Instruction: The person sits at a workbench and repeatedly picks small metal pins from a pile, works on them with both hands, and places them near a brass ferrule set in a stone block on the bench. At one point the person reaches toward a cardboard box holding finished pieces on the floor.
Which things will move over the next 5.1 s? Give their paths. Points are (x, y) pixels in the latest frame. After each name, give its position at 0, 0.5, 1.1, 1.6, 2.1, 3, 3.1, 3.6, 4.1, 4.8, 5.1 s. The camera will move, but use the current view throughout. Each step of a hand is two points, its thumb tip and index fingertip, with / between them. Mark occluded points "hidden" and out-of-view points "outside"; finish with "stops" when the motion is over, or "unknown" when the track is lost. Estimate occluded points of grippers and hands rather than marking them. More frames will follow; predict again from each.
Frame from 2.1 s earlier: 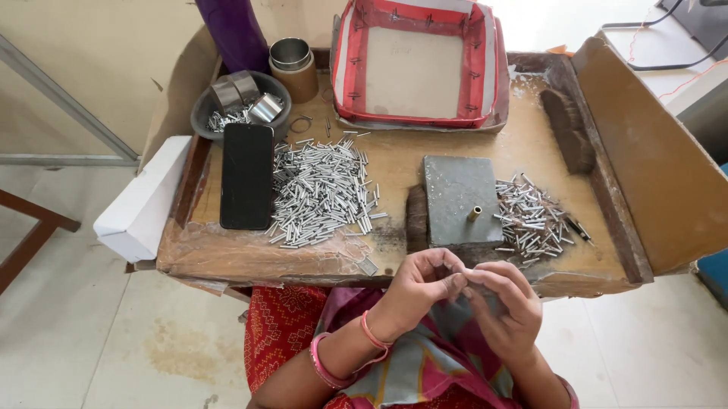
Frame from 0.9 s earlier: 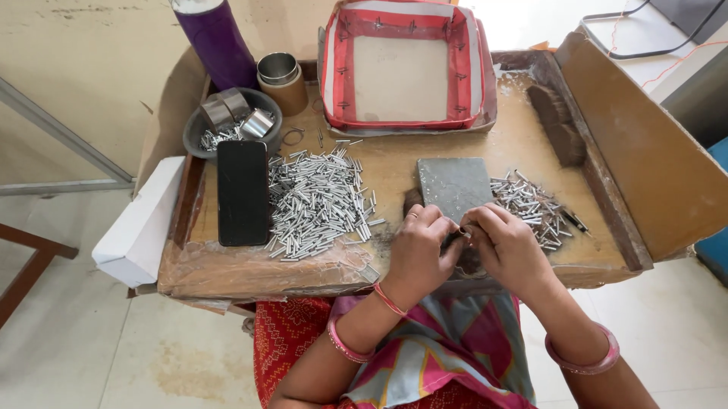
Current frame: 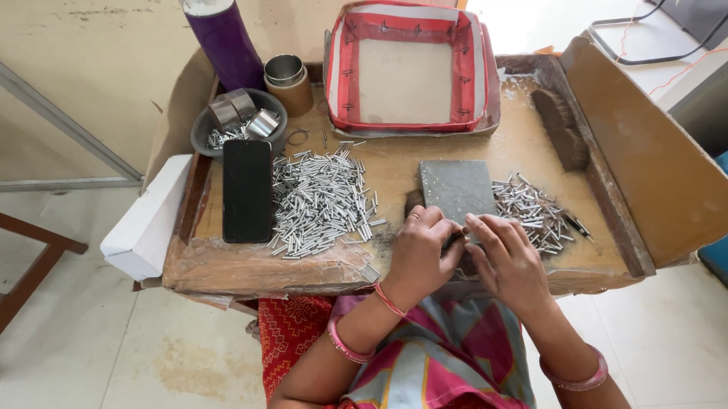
small silver metal ferrule pin: hidden hidden hidden hidden hidden hidden hidden hidden (431, 244) (449, 263) (457, 271)
tuft of brown bristles: hidden hidden (486, 250) (474, 263) (368, 240) (431, 277) (436, 283) (461, 274) (459, 260) (463, 281) (468, 286)
left hand: (462, 241)/(458, 232) (462, 244)/(458, 231) (476, 248)/(471, 250) (464, 260)/(462, 266) (362, 244)/(361, 248) (428, 286)/(427, 285) (432, 287)/(432, 290) (371, 229)/(372, 223) (422, 248)/(427, 240) (460, 285)/(466, 268) (460, 289)/(469, 274)
right hand: (471, 246)/(469, 216) (472, 237)/(473, 210) (500, 247)/(493, 242) (481, 274)/(477, 264) (421, 267)/(417, 252) (436, 296)/(437, 274) (440, 296)/(440, 279) (472, 277)/(471, 270) (468, 262)/(471, 255) (476, 276)/(471, 273) (476, 295)/(465, 283)

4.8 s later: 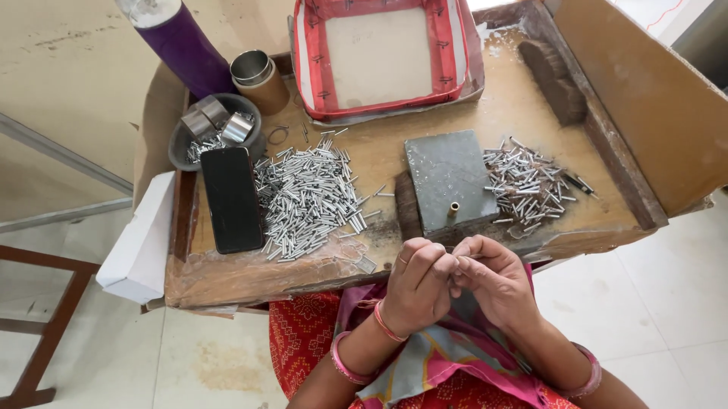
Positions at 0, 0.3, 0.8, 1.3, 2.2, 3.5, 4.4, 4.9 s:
small silver metal ferrule pin: (438, 250) (448, 257) (463, 268) (465, 264) (477, 275) (491, 276) (496, 285) (496, 289)
tuft of brown bristles: (457, 265) (461, 270) (473, 268) (471, 265) (485, 276) (502, 278) (511, 287) (511, 290)
left hand: (450, 272)/(452, 255) (451, 276)/(457, 261) (459, 273)/(445, 270) (459, 270)/(448, 270) (474, 276)/(466, 274) (485, 274)/(477, 279) (494, 284)/(478, 282) (497, 287)/(483, 283)
right hand: (470, 258)/(465, 256) (470, 278)/(459, 268) (486, 273)/(480, 266) (480, 271)/(478, 264) (492, 278)/(491, 266) (489, 281)/(489, 273) (486, 286)/(487, 278) (485, 286)/(485, 277)

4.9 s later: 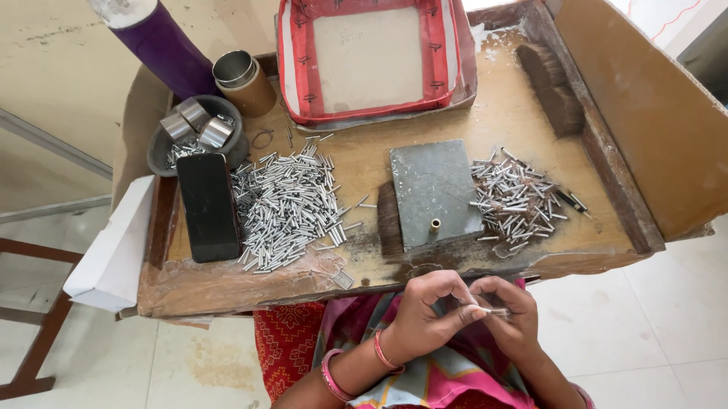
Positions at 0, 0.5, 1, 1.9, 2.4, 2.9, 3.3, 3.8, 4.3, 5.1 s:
small silver metal ferrule pin: (485, 310) (490, 307) (484, 293) (477, 300) (482, 306) (482, 309) (483, 313) (460, 308) (435, 300) (428, 308)
tuft of brown bristles: (499, 312) (503, 310) (495, 295) hidden hidden hidden hidden hidden hidden hidden
left hand: (482, 311)/(469, 306) (490, 310)/(473, 304) (482, 295)/(469, 294) (476, 301)/(459, 297) (480, 308)/(463, 305) (482, 311)/(463, 308) (482, 314)/(465, 315) (460, 308)/(444, 310) (432, 302)/(419, 305) (422, 313)/(409, 309)
right hand: (475, 304)/(476, 294) (472, 303)/(470, 293) (489, 298)/(498, 276) (486, 301)/(488, 293) (488, 307)/(492, 300) (487, 312)/(490, 305) (487, 318)/(492, 312) (464, 312)/(468, 306) (440, 305)/(442, 298) (437, 312)/(440, 303)

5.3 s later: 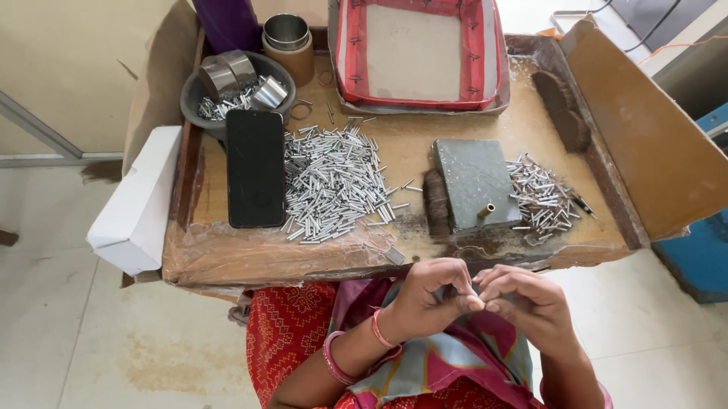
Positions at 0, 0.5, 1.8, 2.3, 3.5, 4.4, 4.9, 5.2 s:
small silver metal ferrule pin: (478, 298) (497, 247) hidden hidden hidden hidden hidden hidden
tuft of brown bristles: hidden hidden hidden (435, 222) (467, 252) (517, 261) (529, 243) (520, 236)
left hand: (482, 305)/(463, 296) (462, 268)/(460, 237) (448, 224)/(449, 219) (432, 229)/(432, 219) (458, 265)/(482, 245) (512, 264)/(510, 257) (471, 199)/(480, 189) (484, 214)/(484, 204)
right hand: (489, 302)/(490, 296) (504, 249)/(504, 244) (447, 236)/(442, 219) (443, 228)/(443, 218) (473, 261)/(474, 254) (526, 262)/(527, 253) (535, 245)/(532, 239) (530, 239)/(527, 235)

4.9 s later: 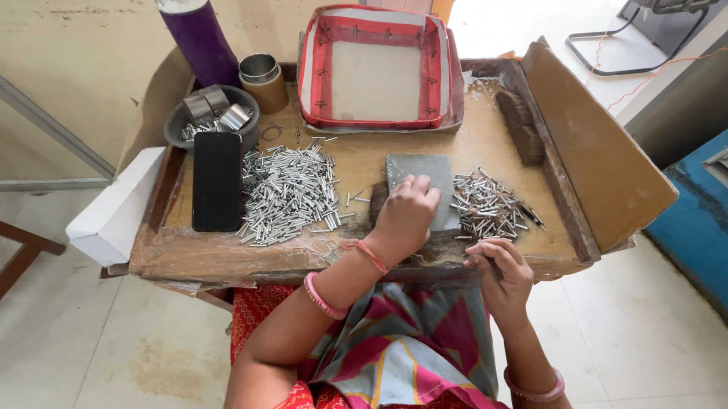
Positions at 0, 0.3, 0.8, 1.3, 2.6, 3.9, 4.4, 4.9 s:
tuft of brown bristles: (471, 253) (464, 247) (431, 222) (424, 222) (427, 217) hidden hidden hidden
left hand: (422, 214)/(428, 205) (423, 226)/(421, 216) (424, 231)/(416, 224) (425, 230)/(415, 224) (420, 230)/(413, 223) (421, 227)/(411, 223) (421, 226)/(413, 221) (420, 225)/(416, 219)
right hand: (477, 255)/(472, 250) (474, 250)/(471, 246) (439, 216)/(434, 213) (430, 219)/(426, 213) (428, 231)/(439, 202) (428, 235)/(424, 214) stops

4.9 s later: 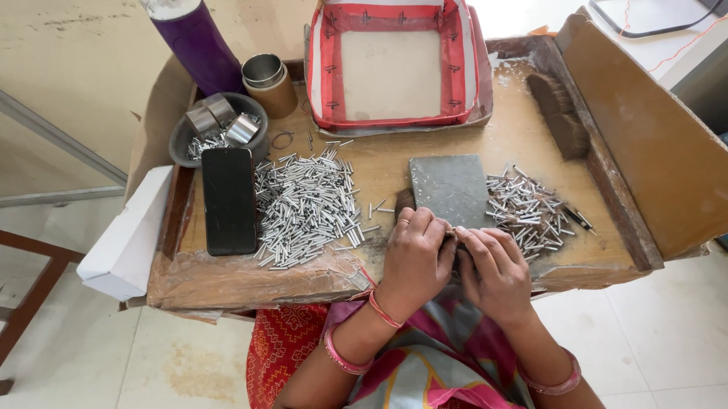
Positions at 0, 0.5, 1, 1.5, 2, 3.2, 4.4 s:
right hand: (465, 250)/(463, 227) (463, 254)/(463, 230) (464, 254)/(464, 231) (463, 255)/(467, 230) (469, 255)/(476, 226) (463, 258)/(465, 235) (465, 257)/(478, 224)

